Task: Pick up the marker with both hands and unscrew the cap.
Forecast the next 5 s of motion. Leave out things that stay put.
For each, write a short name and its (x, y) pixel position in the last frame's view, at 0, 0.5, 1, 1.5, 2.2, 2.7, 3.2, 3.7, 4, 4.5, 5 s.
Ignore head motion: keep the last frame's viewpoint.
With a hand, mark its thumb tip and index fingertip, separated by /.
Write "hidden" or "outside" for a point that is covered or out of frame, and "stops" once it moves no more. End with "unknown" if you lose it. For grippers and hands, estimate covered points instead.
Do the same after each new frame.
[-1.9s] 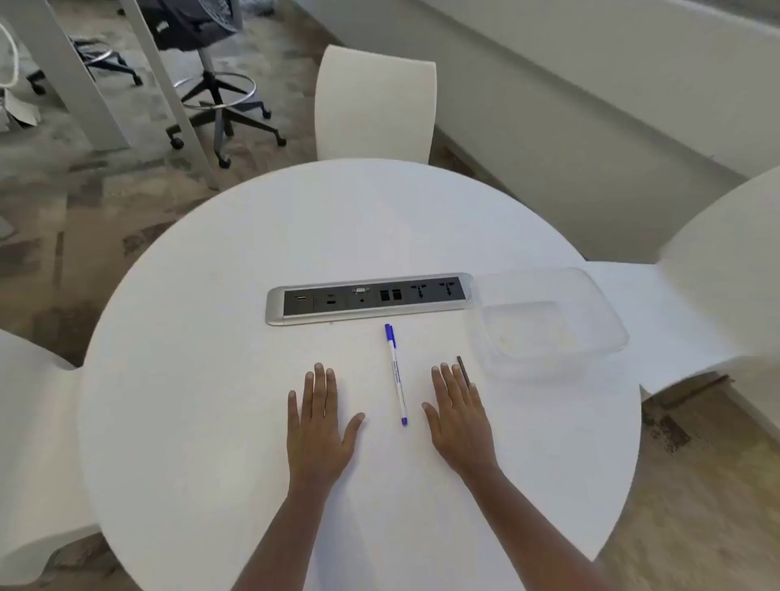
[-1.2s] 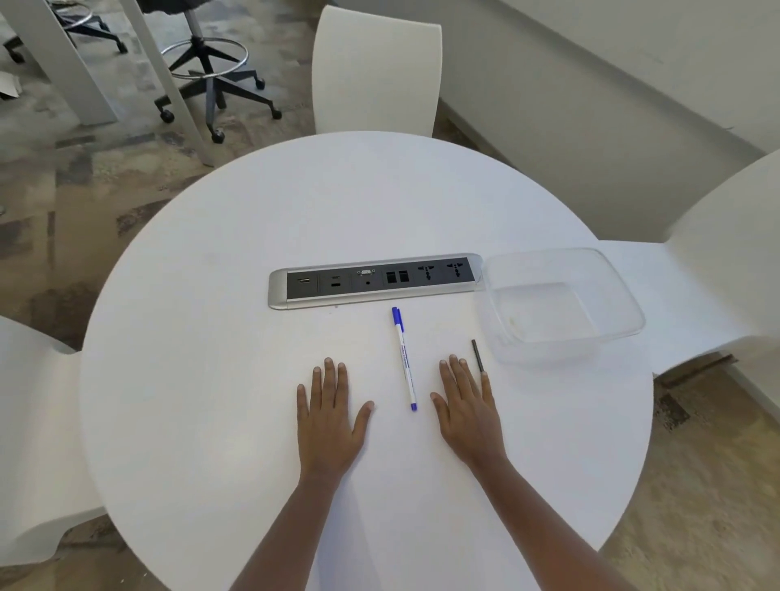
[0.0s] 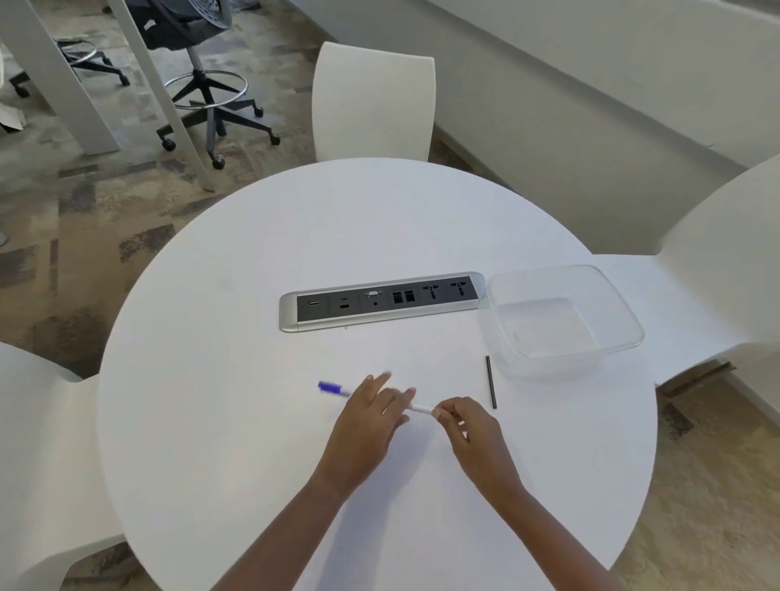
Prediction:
white marker with blue cap: (380, 400) (389, 417) (392, 401) (394, 398) (405, 398) (402, 401) (406, 403) (404, 397) (404, 398) (405, 397) (394, 397)
small blue end cap: hidden (450, 416) (455, 409) (460, 401) (466, 405) (471, 407) (473, 404) (474, 400) (476, 403) (478, 409) (468, 403)
left hand: (396, 427)/(406, 400) (400, 432)/(414, 426) (398, 424)/(418, 417) (405, 418)/(420, 410) (409, 416)/(428, 414) (418, 420)/(432, 412) (413, 415)/(432, 417) (422, 411)/(431, 406) (421, 410)/(434, 407) (409, 408)/(429, 409) (411, 413)/(424, 406)
right hand: (437, 408)/(433, 418) (452, 424)/(463, 425) (456, 411)/(460, 434) (461, 414)/(461, 404) (469, 411)/(479, 426) (472, 421)/(486, 417) (471, 409)/(487, 432) (478, 415)/(485, 409) (473, 403)/(476, 407) (473, 401)/(477, 427) (471, 420)/(485, 419)

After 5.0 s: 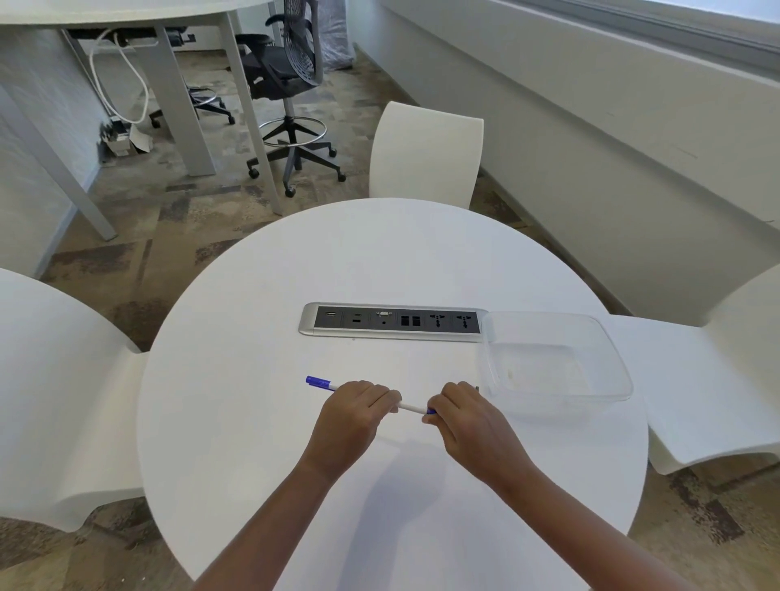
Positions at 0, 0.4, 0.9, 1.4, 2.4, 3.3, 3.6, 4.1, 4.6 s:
right hand: (432, 429)/(442, 428) (428, 413)/(434, 440) (422, 419)/(425, 419) (431, 410)/(433, 437) (435, 413)/(443, 418) (441, 416)/(446, 416) (436, 402)/(440, 430) (425, 421)/(434, 419) (432, 407)/(442, 437)

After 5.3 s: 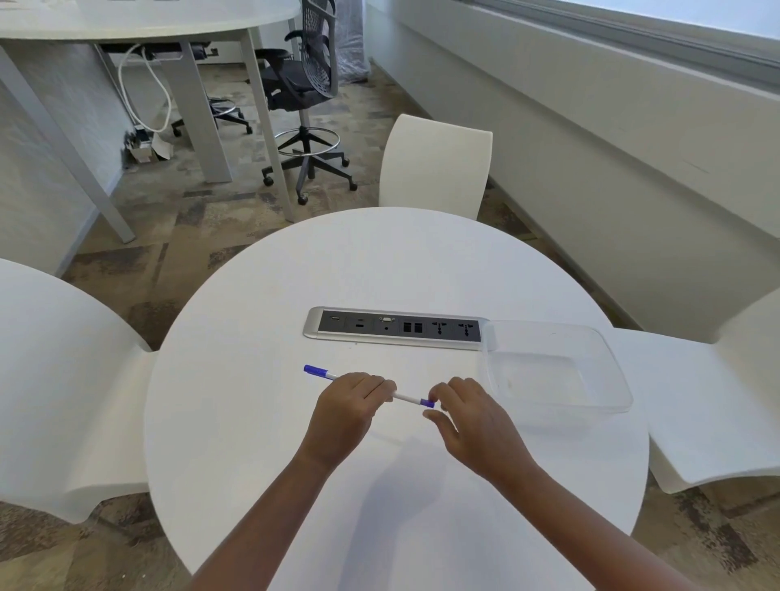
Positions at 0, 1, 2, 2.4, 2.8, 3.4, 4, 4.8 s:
white marker with blue cap: (367, 386) (372, 376) (375, 380) (368, 378) (368, 382) (377, 375) (356, 385) (333, 383)
left hand: (375, 404)/(388, 396) (383, 388)/(391, 386) (384, 392)/(394, 389) (377, 391)/(387, 389) (376, 392)/(387, 394) (358, 371)/(322, 357) (356, 379)/(365, 369) (336, 377)/(345, 367)
right hand: (430, 420)/(436, 411) (429, 407)/(436, 406) (425, 396)/(433, 402) (427, 382)/(428, 423) (413, 400)/(415, 395) (422, 391)/(421, 398) (421, 403)/(418, 396) (452, 421)/(450, 425)

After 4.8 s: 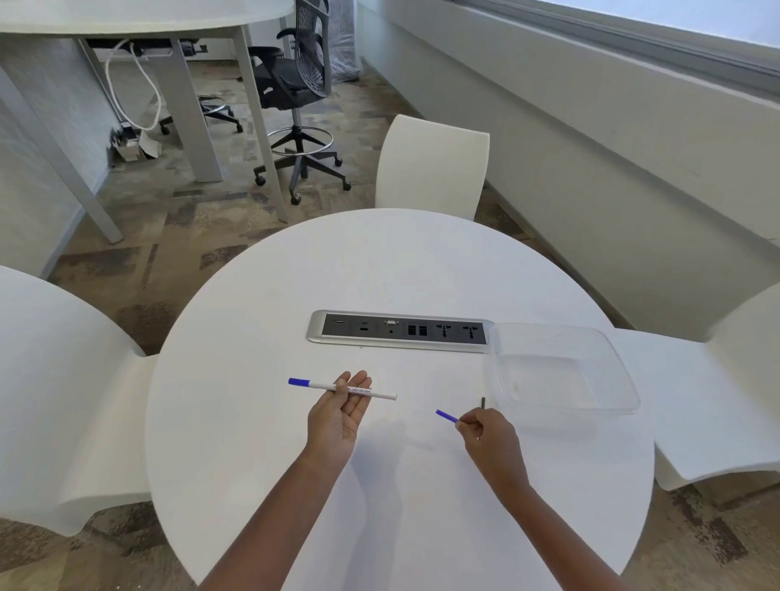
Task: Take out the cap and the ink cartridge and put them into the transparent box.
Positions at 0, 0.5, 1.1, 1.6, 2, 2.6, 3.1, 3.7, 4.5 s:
white marker with blue cap: (342, 389) (344, 392) (392, 393) (442, 393) (424, 400) (423, 400) (428, 393) (424, 384) (432, 400)
dark blue ink cartridge: hidden hidden hidden hidden hidden hidden hidden (400, 400) (406, 440)
left hand: (346, 383)/(354, 372) (348, 388)/(357, 380) (401, 386)/(404, 386) (376, 405)/(363, 383) (362, 414)/(348, 425) (358, 430)/(350, 410) (359, 432)/(350, 402) stops
right hand: (463, 426)/(461, 430) (460, 436)/(465, 435) (397, 415)/(403, 413) (429, 400)/(423, 404) (414, 403)/(413, 401) (419, 401)/(418, 401) (421, 397)/(419, 397) (424, 383)/(420, 383) (425, 392)/(430, 398)

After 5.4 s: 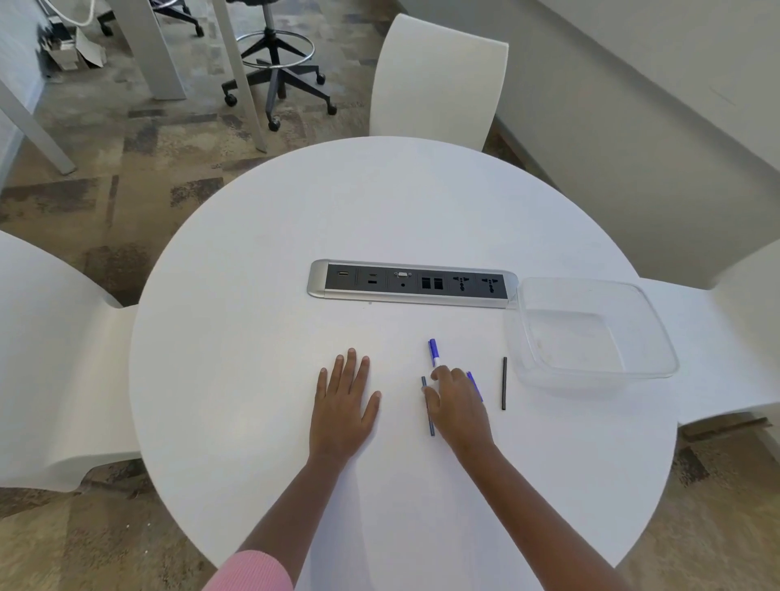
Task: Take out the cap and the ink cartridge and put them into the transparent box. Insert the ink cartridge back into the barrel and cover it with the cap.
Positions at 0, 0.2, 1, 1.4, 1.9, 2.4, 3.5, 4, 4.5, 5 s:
white marker with blue cap: (438, 370) (438, 370) (438, 370) (438, 370) (438, 370) (438, 370) (426, 381) (404, 377) (393, 373) (410, 371)
dark blue ink cartridge: (428, 407) (426, 404) (551, 321) (580, 339) (579, 346) stops
black ink cartridge: (505, 383) (505, 383) (505, 383) (505, 383) (505, 383) (505, 383) (505, 383) (505, 383) (502, 385) (496, 339)
left hand: (372, 398)/(362, 363) (372, 398)/(362, 364) (396, 376)/(379, 382) (423, 368)/(400, 376) (425, 371)/(399, 371) (412, 383)/(400, 348) (421, 368)/(409, 355) (410, 372)/(418, 377) (405, 367)/(407, 369) (414, 362)/(422, 366)
right hand: (429, 383)/(436, 376) (423, 397)/(429, 395) (556, 324)/(552, 318) (588, 331)/(578, 333) (587, 330)/(574, 325) (498, 343)/(486, 342) (440, 388)/(444, 381) (497, 384)/(490, 382) (508, 400)/(505, 388) (476, 346)/(473, 342)

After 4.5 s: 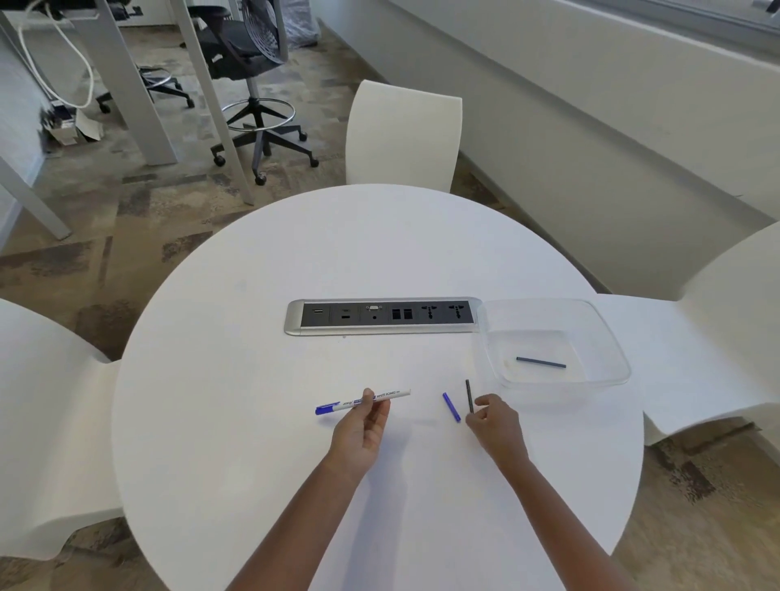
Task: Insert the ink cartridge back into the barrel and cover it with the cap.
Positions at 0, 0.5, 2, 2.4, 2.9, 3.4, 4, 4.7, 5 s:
white marker with blue cap: (363, 401) (379, 397) (365, 383) (365, 388) (366, 391) (361, 385) (362, 381) (366, 380) (369, 379)
small blue end cap: (451, 407) hidden (451, 403) (436, 381) (425, 374) stops
black ink cartridge: (470, 405) (447, 358) hidden hidden hidden hidden hidden hidden hidden
left hand: (375, 394)/(375, 395) (382, 388)/(388, 392) (372, 371)/(379, 373) (377, 382)/(382, 378) (379, 384)/(386, 382) (375, 380)/(380, 378) (377, 378)/(380, 377) stops
right hand: (477, 419)/(475, 408) (433, 367)/(428, 363) (458, 409)/(458, 399) (449, 388)/(437, 381) (440, 377)/(426, 368) (439, 374)/(429, 367) (439, 373)/(426, 372) (436, 377)/(431, 367) (434, 373)/(429, 375)

